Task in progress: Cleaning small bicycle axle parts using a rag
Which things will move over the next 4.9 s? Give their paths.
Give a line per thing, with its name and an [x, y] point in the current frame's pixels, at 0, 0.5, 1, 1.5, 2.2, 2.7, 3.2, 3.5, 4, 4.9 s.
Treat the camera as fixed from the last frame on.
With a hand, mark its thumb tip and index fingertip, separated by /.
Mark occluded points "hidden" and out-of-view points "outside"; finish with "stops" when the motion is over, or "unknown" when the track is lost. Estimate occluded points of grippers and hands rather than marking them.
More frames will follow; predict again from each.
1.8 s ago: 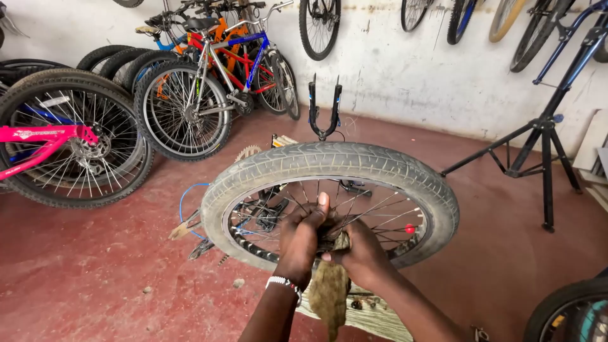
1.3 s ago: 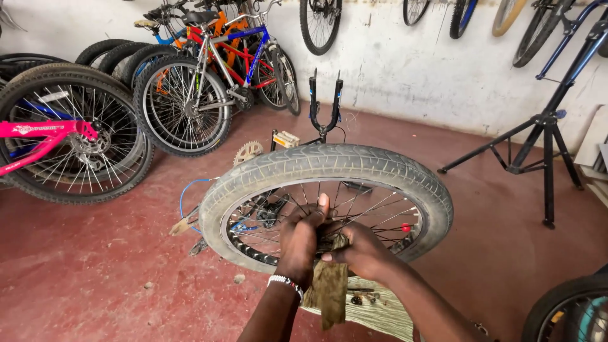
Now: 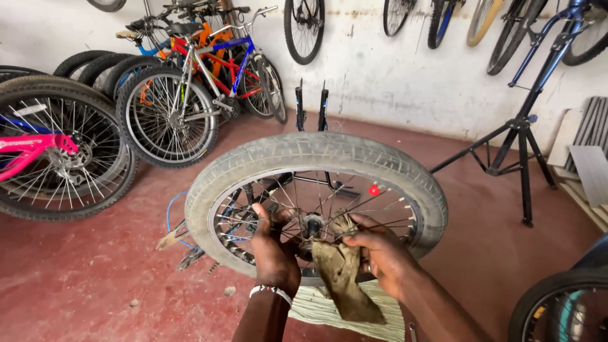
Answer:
bicycle wheel with worn grey tire: [315, 211] [319, 211] [323, 215] [322, 210] [317, 213] [326, 215] [325, 213] [320, 221] [310, 226] [318, 219]
dirty olive-tan rag: [342, 274] [313, 273] [317, 273] [314, 270] [330, 283] [339, 294] [325, 283] [340, 288] [337, 271] [330, 266]
left hand: [262, 219]/[282, 208] [247, 205]/[286, 213] [243, 208]/[294, 211] [245, 204]/[287, 215] [251, 211]/[288, 219] [266, 207]/[304, 216] [250, 210]/[292, 214] [256, 211]/[305, 219] [269, 215]/[292, 218] [261, 232]/[290, 232]
right hand: [351, 244]/[349, 215] [327, 266]/[323, 236] [326, 263]/[320, 239] [326, 256]/[325, 244] [328, 248]/[324, 257] [333, 253]/[324, 252] [322, 251]/[336, 253] [330, 249]/[336, 258] [330, 245]/[339, 248] [344, 224]/[344, 231]

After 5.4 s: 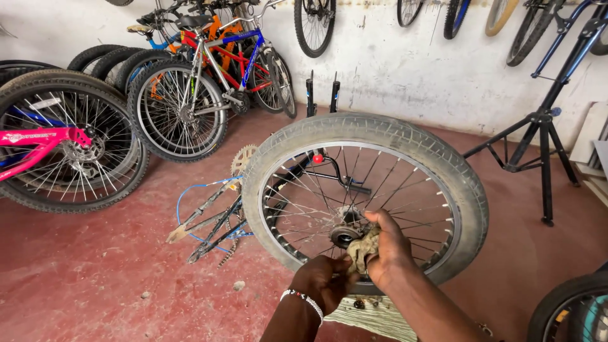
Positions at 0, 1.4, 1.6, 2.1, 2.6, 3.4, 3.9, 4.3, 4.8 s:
bicycle wheel with worn grey tire: [361, 207] [330, 232] [332, 225] [328, 224] [332, 232] [338, 247] [302, 235] [304, 233] [311, 229]
dirty olive-tan rag: [362, 252] [334, 295] [328, 278] [328, 291] [336, 290] [356, 293] [352, 262] [342, 293] [347, 289]
left hand: [342, 263]/[348, 262] [296, 234]/[304, 231] [296, 226]/[301, 230] [296, 234]/[303, 238] [301, 218]/[319, 229] [310, 230]/[324, 228] [299, 223]/[307, 213] [301, 225]/[308, 216] [299, 217]/[308, 210]
right hand: [368, 216]/[363, 220] [330, 275]/[329, 253] [322, 266]/[332, 226] [324, 248]/[326, 241] [333, 241]/[337, 236] [351, 232]/[350, 232] [356, 261]/[337, 247] [336, 272]/[324, 249] [363, 246]/[355, 238]

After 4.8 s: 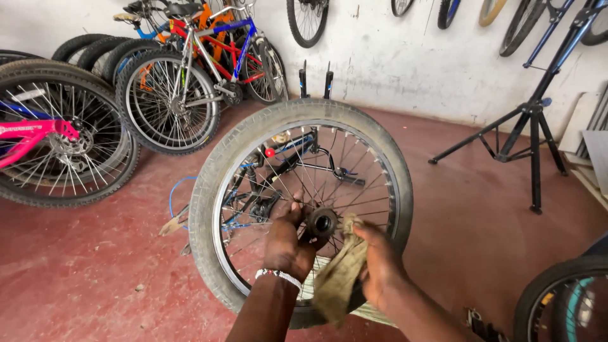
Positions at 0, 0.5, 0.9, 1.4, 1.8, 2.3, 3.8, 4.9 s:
bicycle wheel with worn grey tire: [304, 215] [299, 232] [297, 242] [294, 230] [320, 215] [343, 221] [320, 223] [308, 234]
dirty olive-tan rag: [340, 273] [349, 225] [333, 238] [410, 226] [395, 258] [329, 259] [354, 181] [339, 215]
left hand: [293, 203]/[302, 196] [288, 200]/[304, 208] [292, 205]/[305, 213] [277, 202]/[294, 202] [279, 195]/[298, 194] [291, 204]/[301, 199] [320, 241]/[306, 242] [326, 239]/[308, 237]
right hand: [356, 230]/[348, 224] [360, 252]/[324, 225] [333, 243]/[322, 233] [435, 195]/[439, 205] [421, 228]/[407, 231] [358, 249]/[329, 243] [326, 240]/[321, 206] [348, 243]/[323, 227]

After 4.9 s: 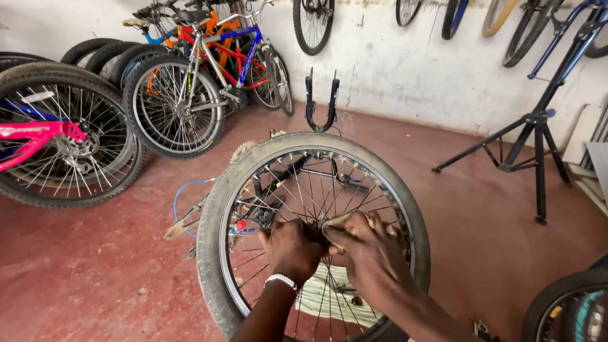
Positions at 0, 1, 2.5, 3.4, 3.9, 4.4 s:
dirty olive-tan rag: [347, 223] [355, 219] [352, 234] [362, 235] [367, 241] [356, 223]
left hand: [333, 248]/[315, 245] [319, 238]/[316, 244] [340, 240]/[330, 246] [341, 235]/[330, 243] [345, 244]/[334, 248] [336, 237]/[331, 247]
right hand: [356, 252]/[331, 235] [345, 233]/[341, 223] [350, 238]/[337, 236] [350, 235]/[348, 220] [362, 244]/[350, 248] [351, 251]/[342, 249]

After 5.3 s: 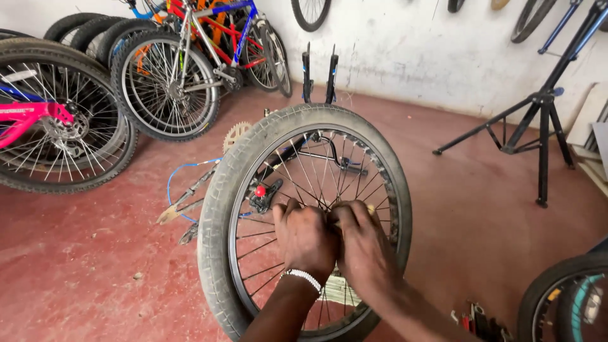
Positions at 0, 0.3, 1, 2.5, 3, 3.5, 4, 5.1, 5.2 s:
bicycle wheel with worn grey tire: [307, 223] [309, 206] [313, 208] [306, 233] [303, 238] [316, 257] [311, 235] [294, 230] [289, 230]
dirty olive-tan rag: [366, 211] [358, 216] [343, 245] [358, 289] [334, 263] [408, 283] [394, 282] [353, 267] [357, 271]
left hand: [331, 222]/[324, 229] [337, 219]/[328, 227] [324, 222]/[328, 220] [309, 218]/[304, 229] [316, 228]/[308, 240] [300, 239]/[306, 250] [308, 250]/[305, 242] [296, 242]/[300, 240] [292, 241]/[290, 236]
right hand: [350, 237]/[332, 214] [351, 219]/[351, 215] [352, 226]/[358, 222] [346, 226]/[331, 217] [335, 214]/[341, 229] [413, 247]/[430, 259] [409, 254]/[406, 260] [365, 249]/[366, 250] [367, 248]/[365, 247]

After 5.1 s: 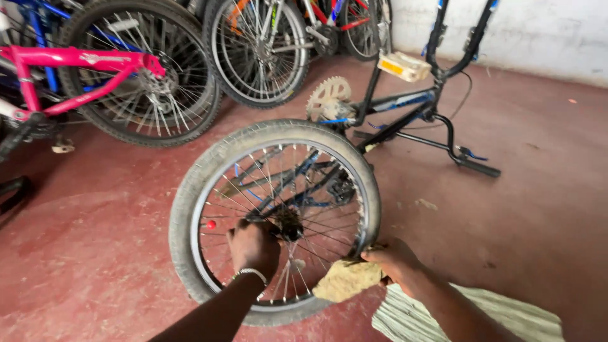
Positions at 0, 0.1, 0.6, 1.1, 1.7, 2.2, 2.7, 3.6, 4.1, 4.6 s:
bicycle wheel with worn grey tire: [277, 223] [271, 223] [182, 208] stops
dirty olive-tan rag: [349, 279] [353, 286] [368, 244] [333, 322] [316, 322] [313, 312] [314, 318] [348, 320] [349, 323] [366, 293]
left hand: [270, 242]/[277, 240] [266, 241]/[265, 234] [283, 249]/[275, 244] [330, 283]/[315, 288] [325, 313]/[316, 283] [319, 325]/[307, 293] [321, 320]/[308, 302] [358, 290]/[338, 305] [364, 286]/[348, 300] [348, 249]/[346, 270]
right hand: [366, 256]/[367, 256] [368, 256]/[367, 254] [366, 213]/[366, 222] [390, 244]/[388, 241] [392, 322]/[396, 311] [386, 335]/[398, 303] [391, 327]/[395, 307] [367, 279]/[370, 273] [378, 268]/[376, 264] [370, 263]/[357, 265]

